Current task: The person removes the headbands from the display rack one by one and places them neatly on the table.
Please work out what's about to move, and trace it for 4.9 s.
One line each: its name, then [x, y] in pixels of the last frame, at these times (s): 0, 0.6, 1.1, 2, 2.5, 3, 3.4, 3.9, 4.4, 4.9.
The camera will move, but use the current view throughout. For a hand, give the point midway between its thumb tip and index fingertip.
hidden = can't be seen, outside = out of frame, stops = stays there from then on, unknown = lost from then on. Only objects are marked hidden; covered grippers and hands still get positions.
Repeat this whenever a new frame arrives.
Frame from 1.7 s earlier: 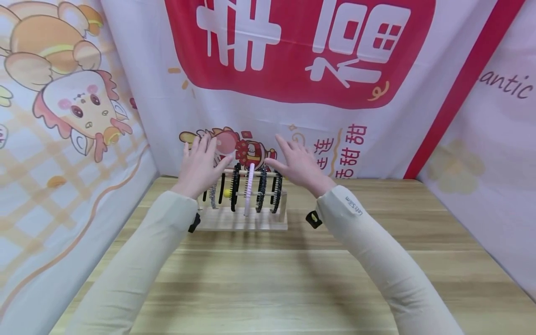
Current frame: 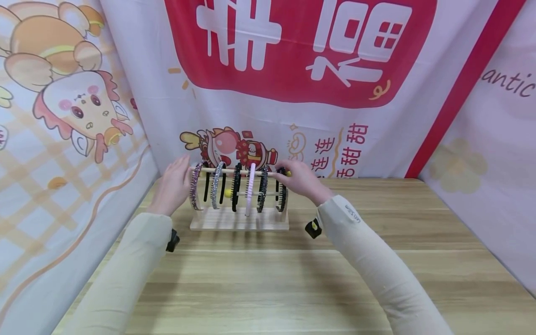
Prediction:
black toothed headband: [281, 190] [284, 186] [288, 181] [306, 167] [320, 170] [317, 181] [316, 190] [315, 196] [314, 200] [312, 203]
right hand: [268, 172] [273, 167] [280, 159] [310, 146] [323, 153] [323, 166] [322, 176] [323, 186] [319, 200] [316, 211]

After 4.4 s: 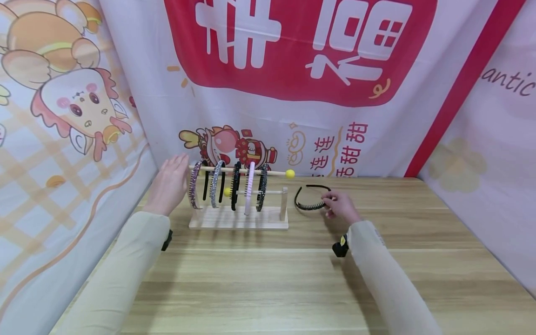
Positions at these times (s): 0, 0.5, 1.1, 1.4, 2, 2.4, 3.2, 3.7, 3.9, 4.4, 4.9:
right hand: [319, 199] [315, 210] [315, 214] [318, 207] [314, 173] [302, 157] [270, 158] [255, 172] [253, 174] [254, 175] [261, 166]

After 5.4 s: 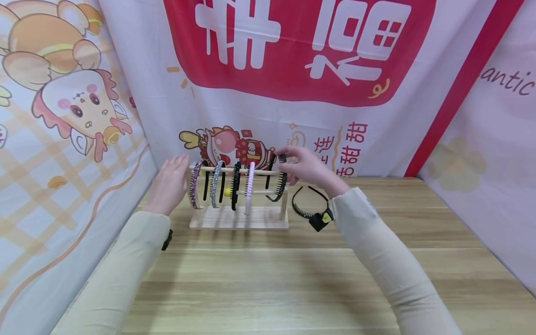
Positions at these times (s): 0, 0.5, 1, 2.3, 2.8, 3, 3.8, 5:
dark patterned toothed headband: [277, 178] [290, 169] [307, 163] [350, 183] [353, 193] [352, 196] [351, 203] [351, 204]
right hand: [272, 160] [289, 152] [309, 147] [357, 175] [360, 191] [359, 197] [354, 215] [347, 197]

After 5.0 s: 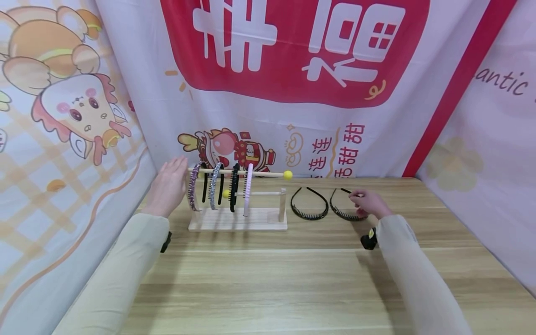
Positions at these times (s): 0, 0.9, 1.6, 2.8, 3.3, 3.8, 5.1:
pink toothed headband: [248, 190] [248, 190] [248, 190] [248, 190] [249, 189] [253, 185] [274, 168]
right hand: [345, 198] [307, 168] [277, 157] [240, 170] [242, 173] [249, 167] [276, 151]

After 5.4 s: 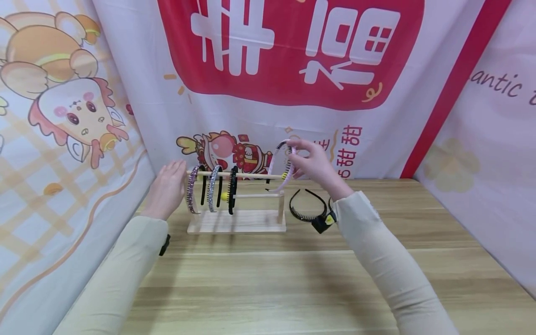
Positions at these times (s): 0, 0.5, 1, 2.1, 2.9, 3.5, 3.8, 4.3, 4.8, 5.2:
pink toothed headband: [281, 167] [294, 160] [311, 157] [360, 160] [381, 179] [388, 195] [389, 201] [385, 207] stops
right hand: [283, 150] [298, 144] [317, 141] [367, 147] [392, 171] [399, 191] [399, 199] [391, 216] [391, 220] [390, 205]

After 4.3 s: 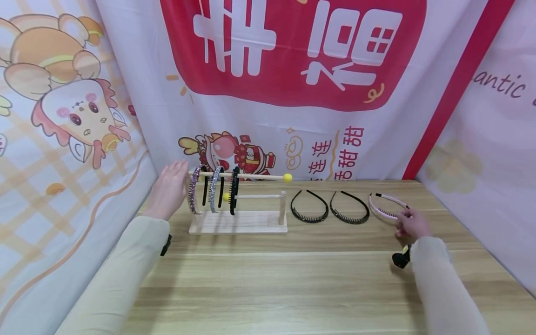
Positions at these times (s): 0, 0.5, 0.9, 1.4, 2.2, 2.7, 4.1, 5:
right hand: [393, 217] [393, 221] [392, 206] [378, 174] [334, 143] [295, 142] [235, 168] [222, 177]

